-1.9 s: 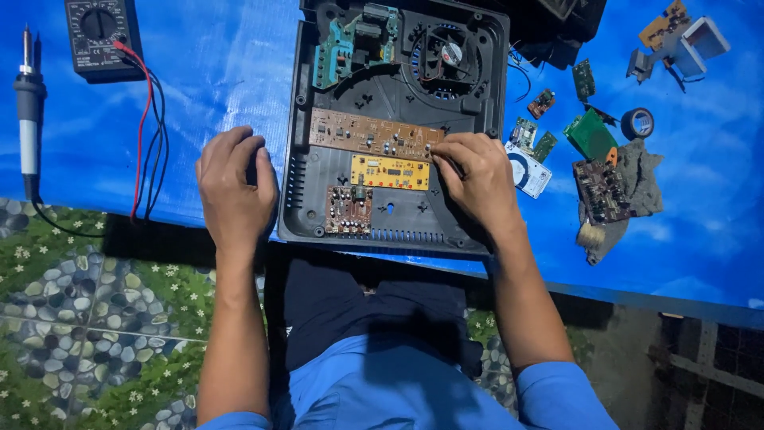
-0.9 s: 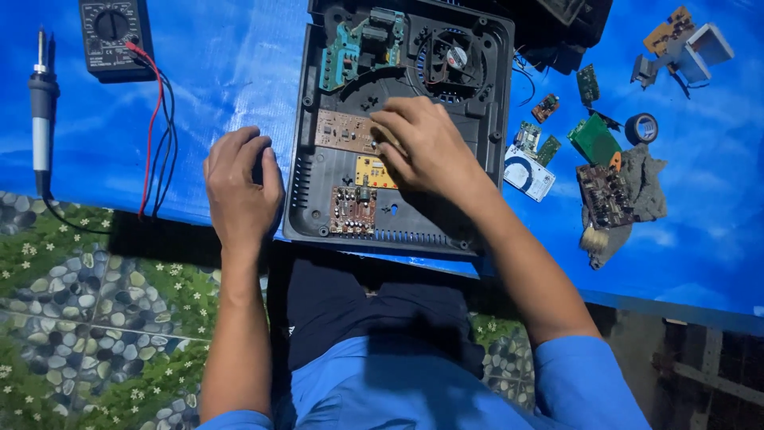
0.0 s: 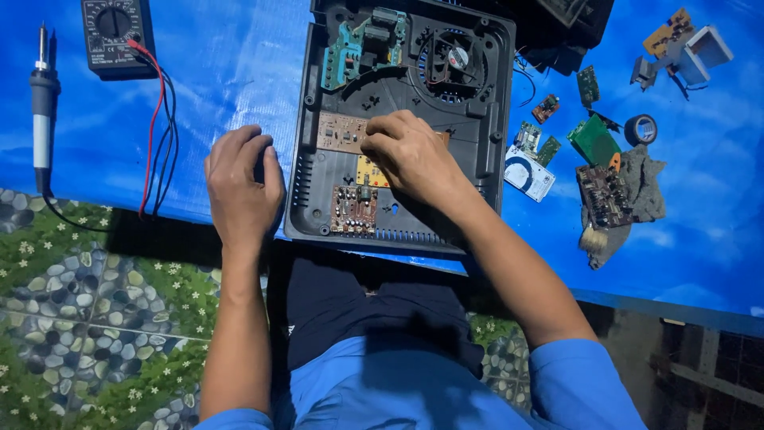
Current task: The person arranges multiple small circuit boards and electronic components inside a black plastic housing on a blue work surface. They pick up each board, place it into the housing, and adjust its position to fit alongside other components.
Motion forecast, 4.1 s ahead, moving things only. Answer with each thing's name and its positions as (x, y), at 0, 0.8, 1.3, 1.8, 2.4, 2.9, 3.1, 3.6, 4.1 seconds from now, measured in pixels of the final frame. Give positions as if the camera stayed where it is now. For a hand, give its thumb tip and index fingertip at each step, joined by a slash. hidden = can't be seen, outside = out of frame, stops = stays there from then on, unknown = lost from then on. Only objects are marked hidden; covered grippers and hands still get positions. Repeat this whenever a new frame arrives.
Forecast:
blue circuit board with white back: (529, 174) (529, 174) (529, 174) (529, 174) (529, 174) (529, 174) (529, 174) (537, 181) (505, 183)
right hand: (374, 154)/(367, 149) (383, 153)/(373, 142) (401, 177)/(398, 161) (396, 187)/(392, 174) (400, 189)/(396, 174) (524, 199)/(536, 178) (532, 213)/(562, 183) (552, 193)/(548, 186) (514, 203)/(512, 197)

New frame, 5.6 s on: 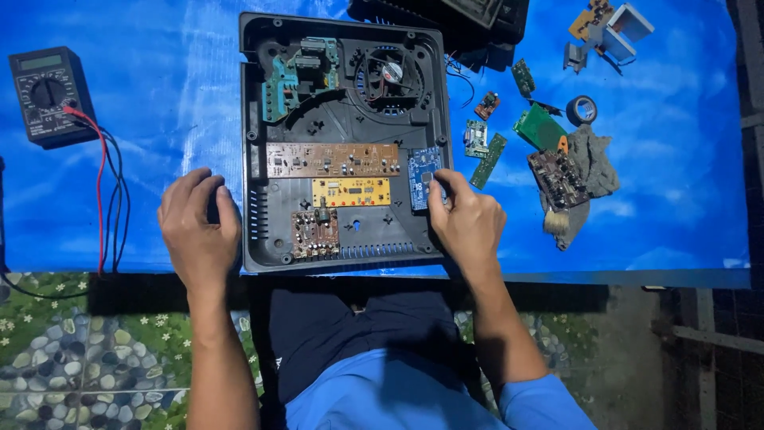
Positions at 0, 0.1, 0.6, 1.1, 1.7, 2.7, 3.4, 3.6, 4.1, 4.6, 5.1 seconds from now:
blue circuit board with white back: (425, 178) (426, 179) (415, 180) (414, 182) (413, 188) (417, 210) stops
right hand: (437, 186)/(438, 177) (436, 187)/(437, 178) (417, 209)/(427, 188) (408, 179)/(422, 163) (405, 164)/(407, 154) (407, 179)/(407, 174) (408, 185)/(410, 179) (409, 186)/(410, 179) (452, 184)/(458, 157) (474, 192)/(501, 159) (467, 159)/(473, 138)

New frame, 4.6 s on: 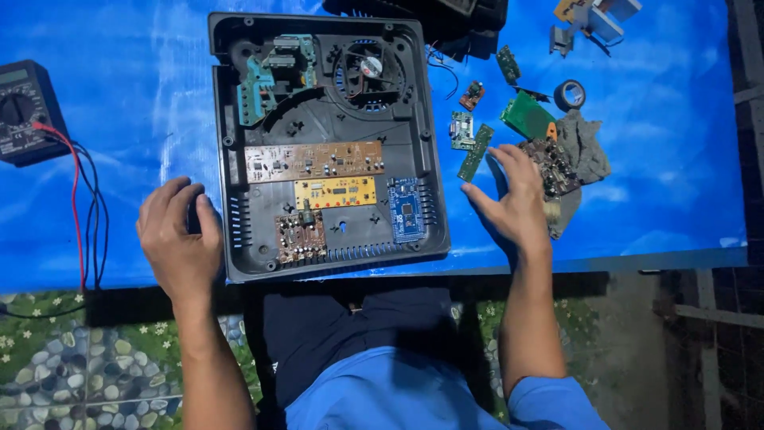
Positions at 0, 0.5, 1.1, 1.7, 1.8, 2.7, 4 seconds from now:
small green and silver module board: (462, 130) (460, 129) (462, 138) (428, 145) (418, 147) (397, 151) (394, 146)
right hand: (463, 186)/(489, 150) (455, 152)/(460, 131) (462, 151)/(460, 147) (430, 158)/(428, 156) (421, 162)/(418, 160) (403, 164)/(399, 160) (404, 159)/(401, 143)

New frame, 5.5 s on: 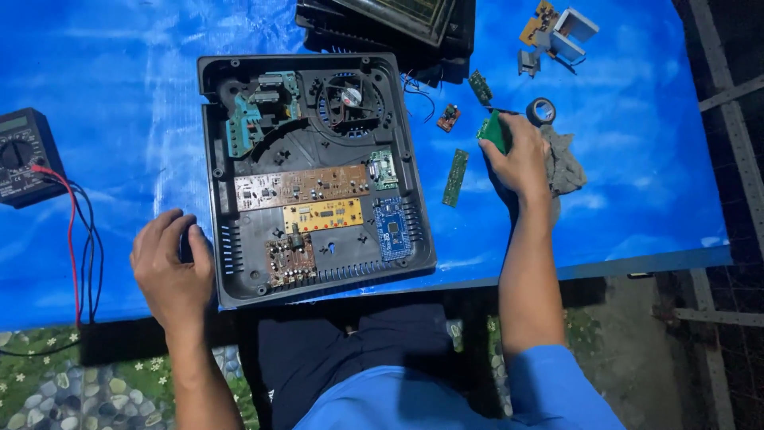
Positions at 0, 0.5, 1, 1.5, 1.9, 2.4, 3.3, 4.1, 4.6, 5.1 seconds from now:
large plain green circuit board: (494, 133) (543, 123) (501, 118) stops
dark brown board with dense components: (518, 180) (518, 180) (527, 184) (520, 163) (515, 151) (528, 166) stops
tiny orange-brown circuit board: (449, 117) (449, 117) (449, 117) (449, 117) (449, 117) (449, 117) (449, 117) (439, 149) (448, 161) (441, 188)
narrow green circuit strip: (456, 177) (456, 177) (456, 177) (456, 177) (456, 177) (450, 175) (464, 167) hidden hidden (470, 165)
left hand: (193, 233)/(191, 220) (193, 234)/(191, 221) (195, 234)/(192, 221) (168, 247)/(162, 234) (182, 236)/(178, 224) (191, 225)/(190, 218) (192, 220)/(193, 215) stops
right hand: (485, 142)/(504, 114) (532, 128)/(548, 112) (512, 200)/(539, 172) (488, 181)/(513, 152) (502, 174)/(527, 149) (445, 198)/(468, 149) (448, 174)/(459, 136) (435, 153)/(445, 137) (451, 166)/(458, 158) (449, 188)/(452, 179)

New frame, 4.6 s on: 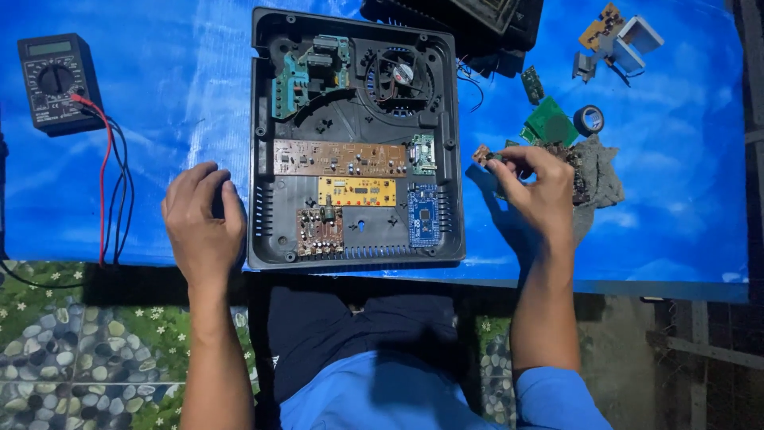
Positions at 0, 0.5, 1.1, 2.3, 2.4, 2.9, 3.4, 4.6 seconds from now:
large plain green circuit board: (550, 124) (550, 124) (541, 114) (552, 96) stops
tiny orange-brown circuit board: (486, 156) (474, 182) (473, 174) stops
small square bright green board: (528, 133) (528, 133) hidden (536, 129) (537, 129) (540, 132) (540, 132) (471, 171)
right hand: (490, 162)/(499, 154) (485, 184)/(489, 175) (524, 133)/(555, 98) (539, 136)/(550, 124) (545, 134)/(555, 122) (584, 128)/(587, 118) (540, 181)/(563, 149) (481, 193)/(483, 175)

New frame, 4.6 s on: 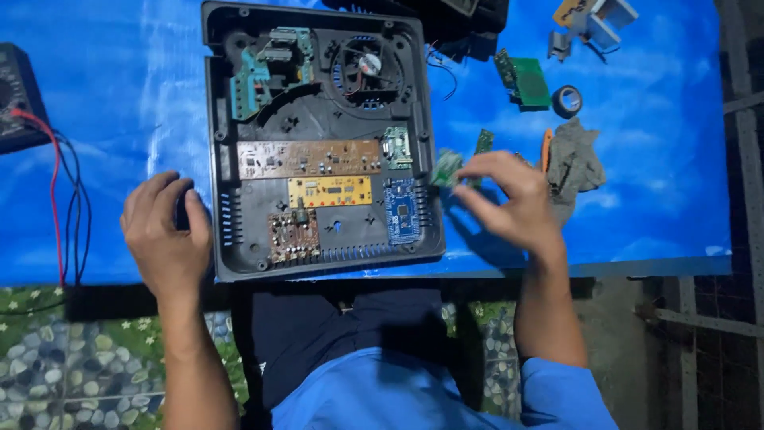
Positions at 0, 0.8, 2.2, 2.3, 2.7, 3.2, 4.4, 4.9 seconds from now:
small square bright green board: (448, 170) (347, 232) (351, 234) (351, 234) (351, 234) (350, 233) (352, 234) hidden
right hand: (459, 192)/(461, 174) (364, 247)/(363, 238) (386, 238)/(380, 222) (378, 243)/(373, 225) (371, 244)/(368, 224) (369, 242)/(365, 220) (367, 243)/(361, 218) (314, 236)/(312, 208)

